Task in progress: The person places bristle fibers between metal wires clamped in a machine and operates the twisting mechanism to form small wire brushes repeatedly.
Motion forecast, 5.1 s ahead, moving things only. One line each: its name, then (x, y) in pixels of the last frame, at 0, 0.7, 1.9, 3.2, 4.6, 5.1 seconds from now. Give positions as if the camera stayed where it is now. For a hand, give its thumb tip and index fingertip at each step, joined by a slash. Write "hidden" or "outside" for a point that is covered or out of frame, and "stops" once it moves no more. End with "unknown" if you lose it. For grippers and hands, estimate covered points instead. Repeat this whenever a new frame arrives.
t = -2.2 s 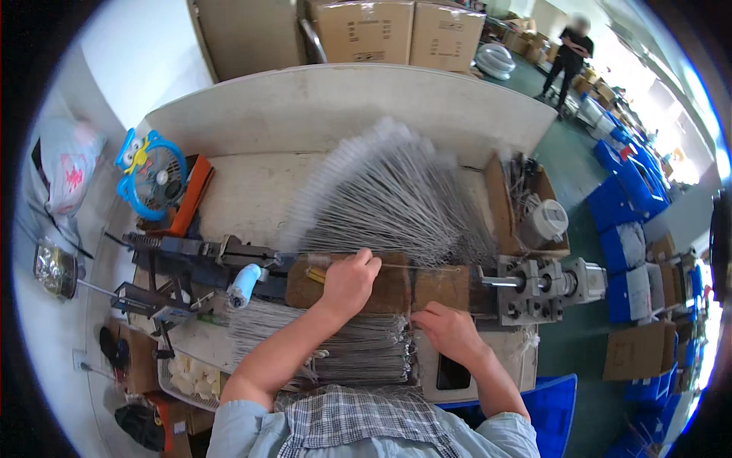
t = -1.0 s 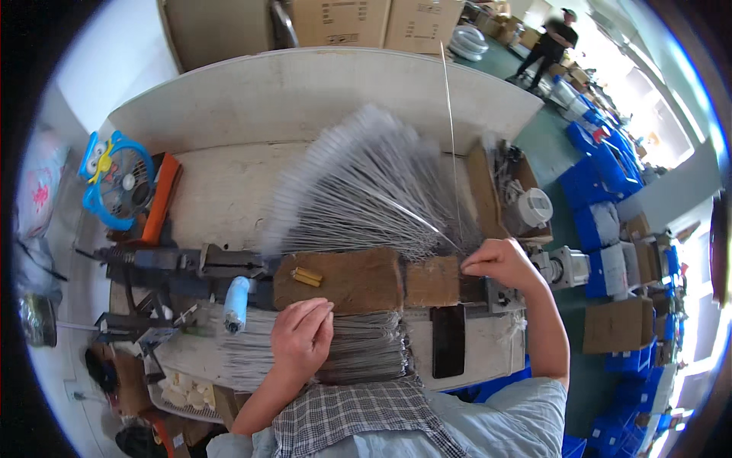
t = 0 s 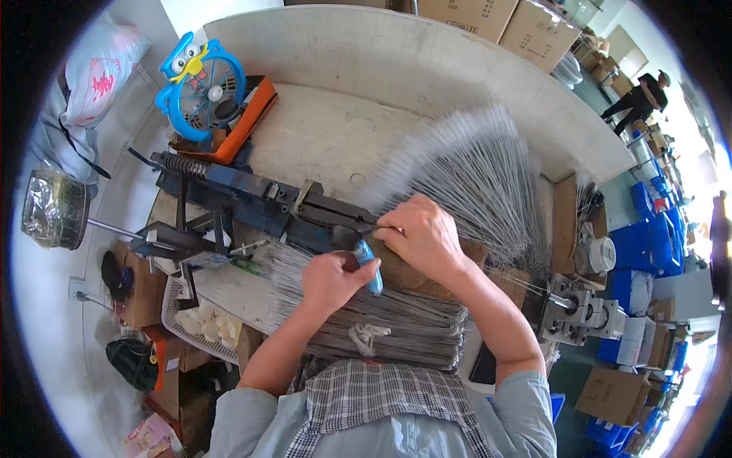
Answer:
small yellow grooved block: hidden (393, 263) (450, 262) (392, 233) stops
tuft of white bristles: hidden hidden (427, 241) (388, 233) (388, 235) (394, 238)
left hand: (376, 275)/(350, 281) (339, 258)/(329, 253) (420, 250)/(425, 249) (381, 238)/(391, 239) (392, 237)/(396, 228) (380, 238)/(393, 231)
right hand: (385, 237)/(388, 229) (400, 271)/(405, 260) (462, 266)/(460, 252) (403, 243)/(405, 222) (403, 264)/(405, 229) (404, 278)/(400, 250)

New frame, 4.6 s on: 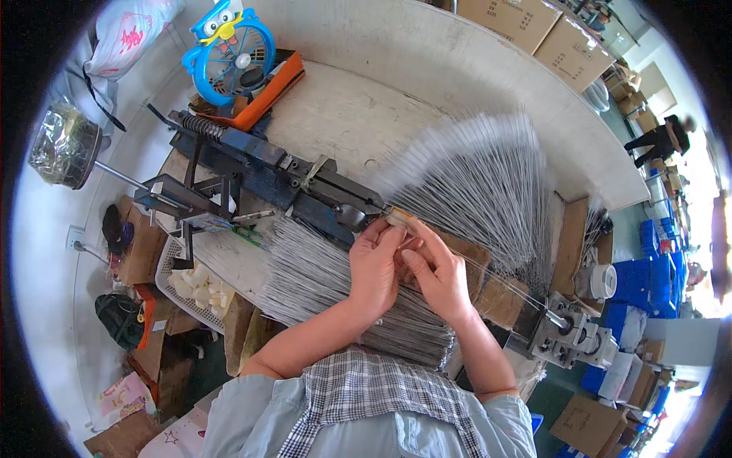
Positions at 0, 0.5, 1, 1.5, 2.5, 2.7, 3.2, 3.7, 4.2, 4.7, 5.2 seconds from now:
blue-wrapped clamp lever: (369, 252) (369, 252) (369, 252) (369, 252) (369, 252) (369, 252) (377, 256) (331, 227) stops
small yellow grooved block: (401, 219) (405, 223) (402, 219) (399, 224) (393, 240) stops
thin metal brush wire: (471, 262) (471, 262) (471, 262) (468, 263) (470, 267) (470, 267) (470, 267) (462, 277) (540, 242) hidden hidden
thin metal brush wire: hidden hidden hidden hidden hidden hidden hidden (487, 308) (483, 262) (473, 256) (470, 259)
tuft of white bristles: (397, 221) (402, 226) (400, 222) (400, 227) (415, 229) (415, 229) (415, 229) (404, 262) (527, 214) hidden hidden
black metal dispenser crank handle: (183, 263) (183, 263) (183, 263) (183, 263) (161, 246) (170, 264) (178, 266) stops
left hand: (400, 225)/(405, 217) (387, 225)/(401, 219) (396, 225)/(405, 219) (356, 218)/(394, 216) (154, 238)/(164, 240) (173, 248)/(184, 249) (387, 258)/(381, 248) (365, 263)/(380, 287) (432, 263)/(432, 264) (415, 232)/(422, 217) (324, 210)/(344, 223)
right hand: (406, 254)/(414, 219) (405, 268)/(406, 240) (409, 253)/(415, 220) (436, 257)/(438, 246) (495, 337)/(490, 330) (492, 336)/(489, 329) (479, 343)/(484, 336) (563, 326)/(567, 315) (556, 294)/(557, 281) (492, 276)/(495, 266) (381, 219)/(387, 212)

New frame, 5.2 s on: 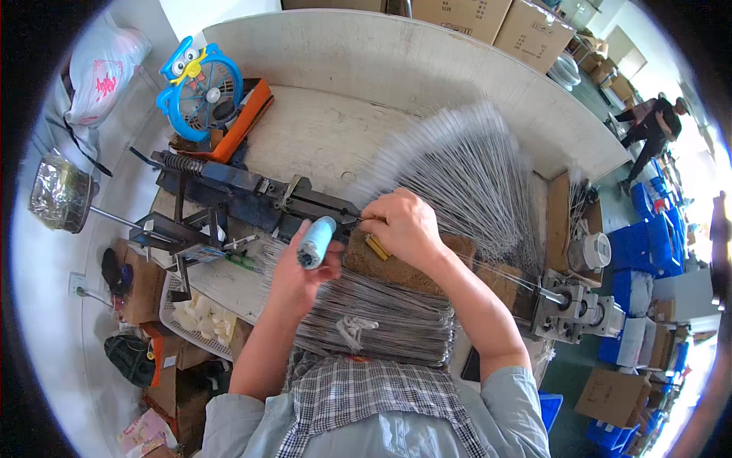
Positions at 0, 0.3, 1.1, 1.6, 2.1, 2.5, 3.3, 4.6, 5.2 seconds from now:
blue-wrapped clamp lever: (316, 242) (358, 261) stops
small yellow grooved block: (377, 246) (377, 246) (381, 262) (394, 268) (442, 247) (403, 219) (382, 225) (379, 224) (386, 224)
tuft of white bristles: hidden hidden hidden hidden (412, 241) (384, 222) (371, 222) (370, 226) (379, 228)
left hand: (308, 225)/(329, 236) (369, 258)/(342, 264) (260, 239)/(269, 244) (240, 250)/(245, 251) (408, 244)/(412, 245) (375, 229)/(379, 234) (357, 226)/(377, 228) (359, 231)/(380, 225) (373, 232)/(385, 227)
right hand: (364, 226)/(370, 219) (372, 223)/(376, 218) (386, 270)/(391, 258) (411, 270)/(404, 255) (450, 255)/(451, 241) (418, 223)/(421, 215) (381, 234)/(387, 213) (386, 247)/(384, 218) (391, 263)/(388, 236)

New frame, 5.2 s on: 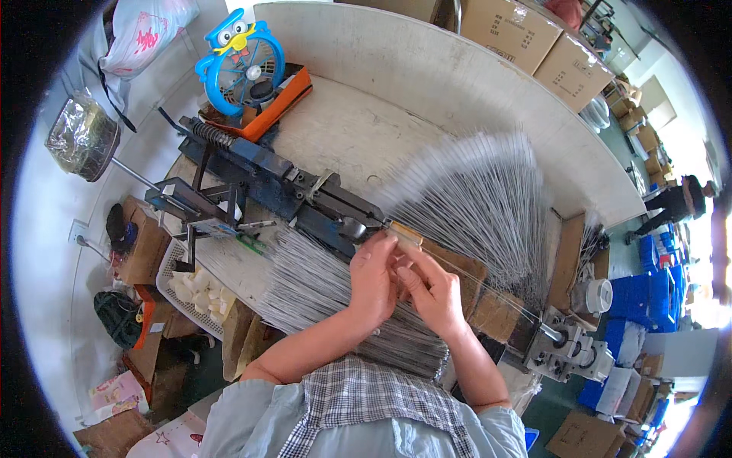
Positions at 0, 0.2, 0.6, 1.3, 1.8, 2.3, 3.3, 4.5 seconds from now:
small yellow grooved block: (404, 234) (402, 232) (399, 237) (399, 259) stops
thin metal brush wire: hidden hidden hidden hidden hidden (466, 339) (465, 289) (460, 274)
tuft of white bristles: (401, 237) (401, 234) (399, 239) (425, 242) (425, 242) (425, 242) hidden hidden
black metal dispenser crank handle: (184, 267) (184, 267) (184, 267) (184, 267) (165, 251) (183, 266) stops
left hand: (390, 240)/(403, 237) (394, 237)/(402, 231) (358, 228)/(394, 229) (290, 243)/(291, 233) (153, 242)/(165, 244) (282, 254)/(289, 249) (443, 308)/(454, 309) (511, 289)/(505, 291)
right hand: (403, 273)/(405, 246) (406, 263)/(414, 234) (433, 270)/(436, 256) (449, 341)/(451, 335) (468, 342)/(467, 336) (502, 344)/(500, 337) (562, 287)/(559, 284) (543, 310)/(544, 303)

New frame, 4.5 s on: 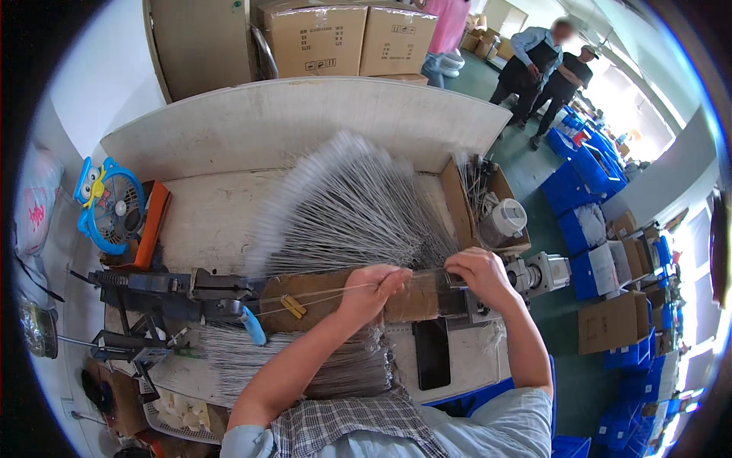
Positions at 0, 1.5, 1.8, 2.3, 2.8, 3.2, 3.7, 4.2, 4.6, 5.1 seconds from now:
blue-wrapped clamp lever: (253, 325) (204, 323) (265, 326) (260, 322) (253, 327) (253, 327) (253, 327) hidden hidden hidden
small yellow grooved block: (293, 306) (293, 306) (293, 306) (293, 306) (306, 319) (308, 327) (334, 290) (293, 283) (282, 288) (273, 291)
thin metal brush wire: (349, 290) (346, 295) (335, 293) stops
tuft of white bristles: hidden hidden hidden hidden hidden (185, 340) (302, 290) (274, 289) (278, 287) (270, 290)
left hand: (404, 274)/(405, 277) (222, 324)/(237, 324) (279, 321)/(271, 339) (285, 317)/(280, 316) (182, 337)/(195, 337) (183, 343)/(187, 343) (302, 297)/(308, 296) (277, 296)/(283, 296) (277, 296)/(282, 305) (255, 298)/(274, 288)
right hand: (452, 270)/(450, 264) (278, 296)/(278, 288) (270, 293)/(272, 286) (316, 328)/(310, 317) (311, 325)/(313, 313) (320, 325)/(315, 313) (347, 290)/(344, 278) (312, 278)/(309, 269) (293, 285)/(293, 278) (276, 299)/(273, 277)

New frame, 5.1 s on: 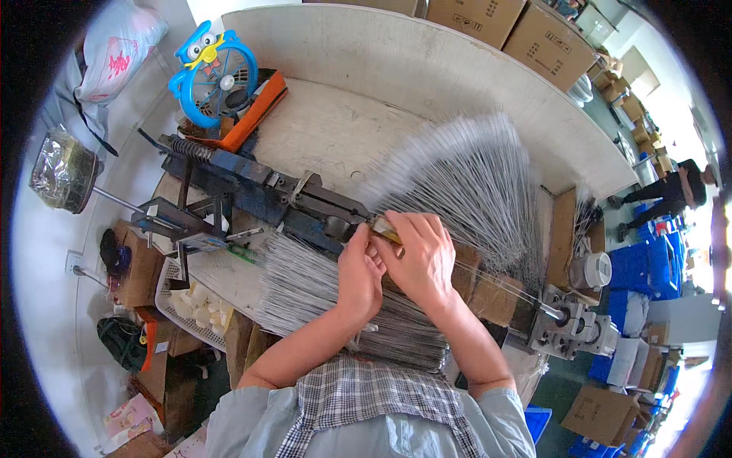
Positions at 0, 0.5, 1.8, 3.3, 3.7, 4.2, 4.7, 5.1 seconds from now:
left hand: (360, 228)/(383, 227) (369, 228)/(390, 226) (386, 233)/(392, 230) (389, 235)/(393, 229) (381, 231)/(390, 227) (371, 233)/(385, 228) (374, 234)/(388, 231) (363, 232)/(386, 227)
right hand: (384, 239)/(393, 216) (395, 246)/(408, 218) (426, 254)/(429, 246) (418, 238)/(419, 236) (426, 245)/(432, 224) (410, 247)/(408, 231) (393, 263)/(383, 249) (393, 261)/(394, 232)

